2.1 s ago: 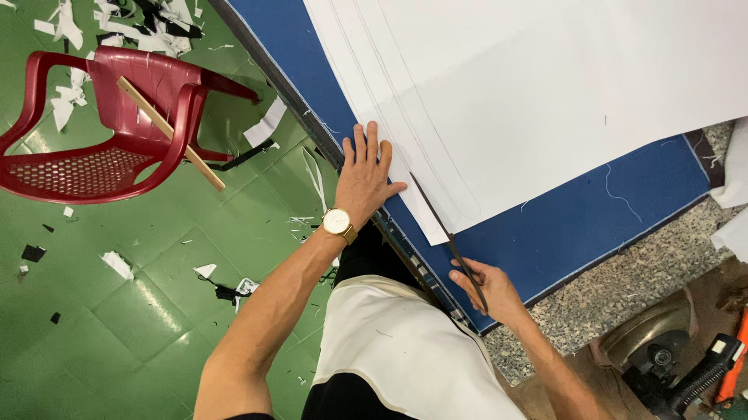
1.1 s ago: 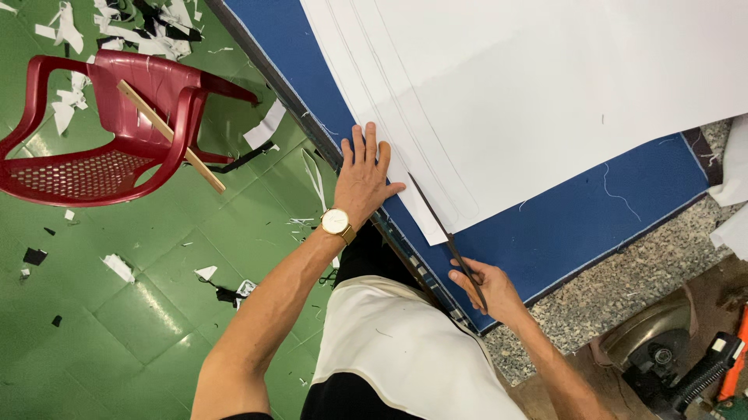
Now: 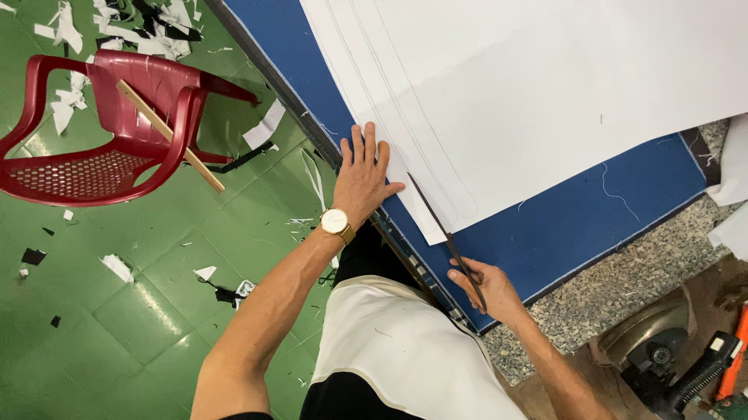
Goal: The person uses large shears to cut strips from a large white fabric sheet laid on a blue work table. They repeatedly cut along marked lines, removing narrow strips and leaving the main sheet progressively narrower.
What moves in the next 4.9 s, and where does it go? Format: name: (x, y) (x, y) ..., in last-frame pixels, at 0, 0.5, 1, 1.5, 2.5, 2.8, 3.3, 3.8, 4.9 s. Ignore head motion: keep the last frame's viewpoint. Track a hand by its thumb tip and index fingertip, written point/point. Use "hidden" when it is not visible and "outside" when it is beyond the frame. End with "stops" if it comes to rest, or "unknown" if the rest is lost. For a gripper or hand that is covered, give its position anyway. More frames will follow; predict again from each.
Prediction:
large black shears: (450, 243) (449, 243) (447, 241) (445, 234) (439, 224) (433, 213) (433, 215) (427, 207) (412, 189)
narrow white fabric strip: (417, 210) (417, 210) (417, 210) (417, 210) (417, 210) (417, 210) (409, 187) (404, 183) (394, 175)
left hand: (404, 187)/(382, 143) (405, 187)/(382, 143) (405, 185)/(380, 142) (404, 184)/(381, 143) (391, 169)/(382, 145) (385, 169)/(382, 145) (377, 147)/(378, 141) (376, 145)/(374, 128) (378, 147)/(364, 131)
right hand: (451, 275)/(454, 266) (451, 275)/(454, 265) (450, 273)/(454, 263) (447, 268)/(449, 257) (443, 258)/(444, 248) (437, 250)/(441, 239) (437, 251)/(441, 240) (436, 247)/(434, 228) (419, 227)/(417, 215)

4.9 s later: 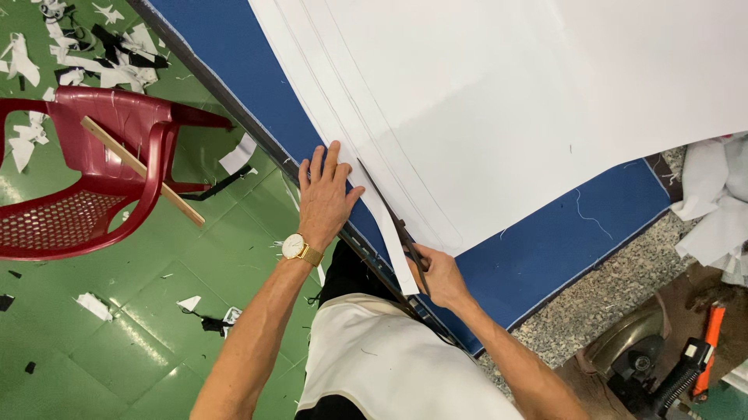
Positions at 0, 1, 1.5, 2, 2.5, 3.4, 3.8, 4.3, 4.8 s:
large black shears: (399, 225) (389, 212) stops
narrow white fabric strip: (381, 219) (374, 211) (370, 202) (361, 187) stops
left hand: (362, 189)/(347, 174) (363, 188)/(347, 173) (347, 165)/(339, 158) (333, 140)/(328, 115) (333, 140)/(328, 117) (334, 138)/(329, 116) (334, 138)/(330, 117) stops
right hand: (408, 263)/(405, 250) (393, 247)/(396, 237) (394, 249)/(393, 238) stops

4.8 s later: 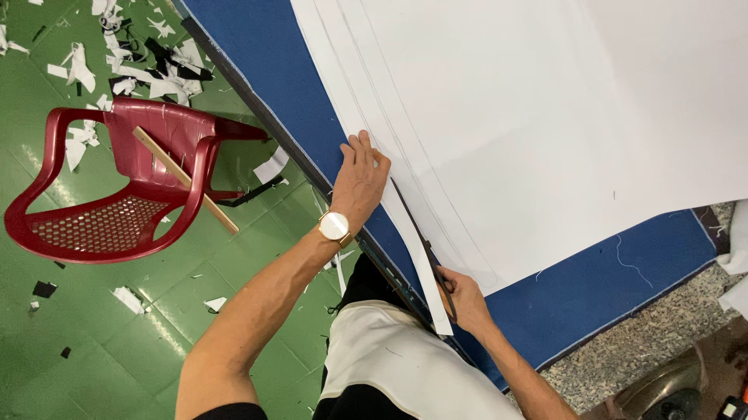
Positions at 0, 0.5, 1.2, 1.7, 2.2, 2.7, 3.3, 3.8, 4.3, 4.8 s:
large black shears: (427, 246) (428, 247) (427, 246) (422, 239) (419, 232) (414, 223) (410, 214) (410, 215) (401, 196) (401, 195)
left hand: (374, 175)/(372, 155) (372, 176)/(371, 156) (377, 178)/(372, 151) (378, 177)/(372, 150) (378, 177)/(372, 150) (379, 178)/(359, 154) (378, 174)/(358, 152) (359, 144)/(355, 119) (358, 143)/(344, 121) (360, 144)/(344, 120)
right hand: (427, 283)/(426, 273) (431, 282)/(430, 273) (427, 281)/(428, 270) (423, 274)/(426, 263) (416, 270)/(420, 256) (414, 258)/(416, 250) (409, 249)/(411, 242) (412, 250)/(414, 240) (399, 232)/(405, 224) (403, 228)/(405, 223)

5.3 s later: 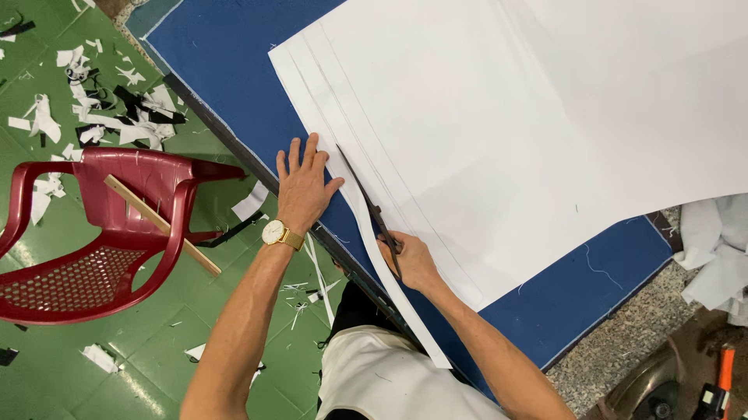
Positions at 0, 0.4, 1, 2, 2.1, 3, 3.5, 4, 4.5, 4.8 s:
large black shears: (375, 211) (376, 211) (375, 212) (364, 196) (362, 194) (355, 180) (354, 178) (343, 162) stops
narrow white fabric strip: (370, 244) (373, 243) (370, 243) (356, 231) (354, 230) (354, 221) (350, 219) stops
left hand: (342, 180)/(325, 160) (342, 181)/(324, 160) (326, 164)/(319, 137) (327, 164)/(315, 140) (328, 164)/(315, 140) (314, 139)/(311, 117) (313, 140)/(299, 112) stops
right hand: (376, 243)/(378, 240) (380, 244)/(378, 242) (375, 244)/(375, 241) (364, 228)/(366, 229) (363, 223)/(366, 225) (354, 209)/(356, 208) (355, 210)/(358, 208) (343, 192)/(347, 194) stops

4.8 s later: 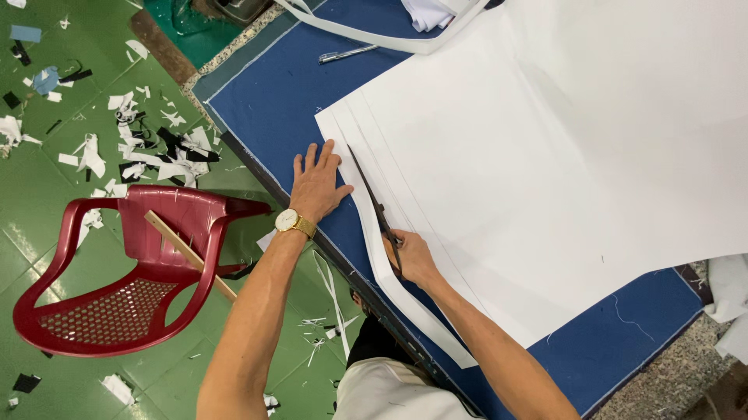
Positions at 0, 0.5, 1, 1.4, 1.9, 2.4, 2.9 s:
large black shears: (380, 210) (370, 193) (369, 190) (360, 175) (359, 174) (376, 185) (600, 355)
narrow white fabric strip: (379, 261) (368, 261) (368, 259) (347, 257) (368, 259) (386, 256) (388, 257)
left hand: (352, 189)/(339, 165) (352, 189)/(338, 165) (352, 189)/(338, 165) (352, 189)/(338, 166) (351, 188)/(338, 165) (352, 189)/(337, 165) (385, 237)/(365, 220)
right hand: (379, 238)/(380, 240) (366, 220)/(369, 233) (364, 218)/(368, 228) (355, 204)/(358, 214) (351, 198)/(358, 210) (372, 225)/(381, 220) (571, 374)/(579, 365)

